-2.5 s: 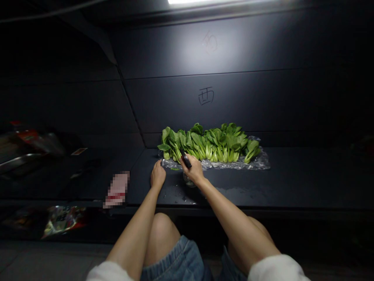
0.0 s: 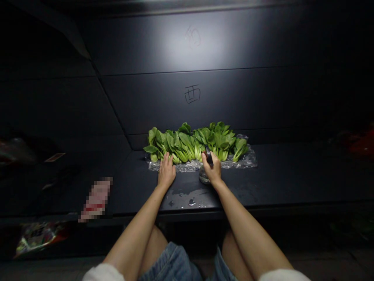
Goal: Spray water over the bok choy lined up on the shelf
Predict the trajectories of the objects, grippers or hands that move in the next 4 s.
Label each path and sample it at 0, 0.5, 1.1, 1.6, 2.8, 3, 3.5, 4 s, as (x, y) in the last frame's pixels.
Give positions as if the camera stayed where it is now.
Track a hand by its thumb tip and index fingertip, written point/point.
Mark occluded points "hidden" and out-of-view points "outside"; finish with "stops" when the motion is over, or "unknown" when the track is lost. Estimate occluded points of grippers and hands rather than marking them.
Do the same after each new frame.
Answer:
clear spray bottle with black trigger top: (207, 167) (211, 166) (216, 166) (220, 166) (229, 167) (230, 167) (237, 167) (229, 167)
left hand: (173, 166)/(173, 156) (174, 165)/(176, 156) (184, 164)/(185, 155) stops
right hand: (203, 154)/(202, 156) (208, 153)/(207, 155) (213, 153)/(212, 154) (218, 153)/(216, 154) (227, 153)/(226, 153) (228, 153)/(227, 153) (235, 152)/(234, 153) (225, 153)/(224, 153)

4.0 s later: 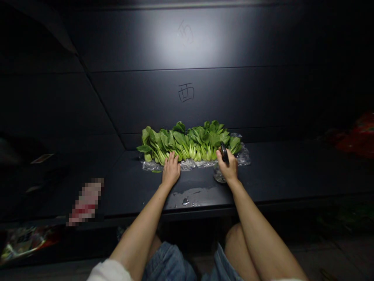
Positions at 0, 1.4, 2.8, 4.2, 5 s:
clear spray bottle with black trigger top: (222, 165) (208, 165) (202, 167) (198, 167) (195, 166)
left hand: (178, 164)/(179, 156) (178, 164)/(178, 156) (166, 163)/(165, 154) (164, 163)/(161, 153) (162, 161)/(159, 152)
right hand: (218, 151)/(218, 151) (203, 153)/(203, 154) (196, 155)/(196, 156) (192, 155)/(193, 156) (188, 154)/(188, 156)

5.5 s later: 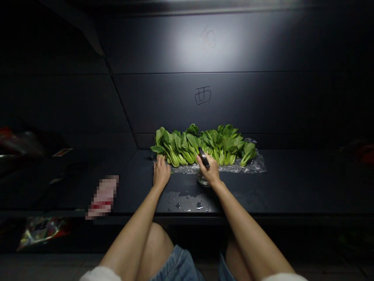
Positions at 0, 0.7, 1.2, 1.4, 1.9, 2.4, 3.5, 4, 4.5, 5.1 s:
clear spray bottle with black trigger top: (205, 168) (197, 167) (193, 169) (190, 169) (193, 170) (204, 170) (219, 166) (219, 166) (222, 169) (227, 173)
right hand: (197, 156)/(197, 158) (189, 157)/(190, 158) (184, 158)/(185, 157) (181, 160)/(182, 156) (184, 159)/(185, 160) (199, 158)/(198, 160) (216, 153)/(216, 154) (217, 153)/(217, 153) (219, 155)/(219, 157) (225, 159)/(223, 160)

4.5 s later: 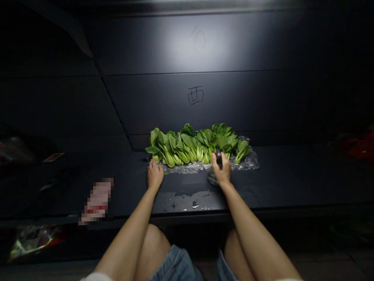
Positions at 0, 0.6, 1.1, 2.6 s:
clear spray bottle with black trigger top: (217, 167) (221, 171) (221, 172) (196, 171)
right hand: (213, 154)/(213, 156) (219, 157)/(217, 159) (217, 159)/(217, 161) (189, 160)/(189, 159)

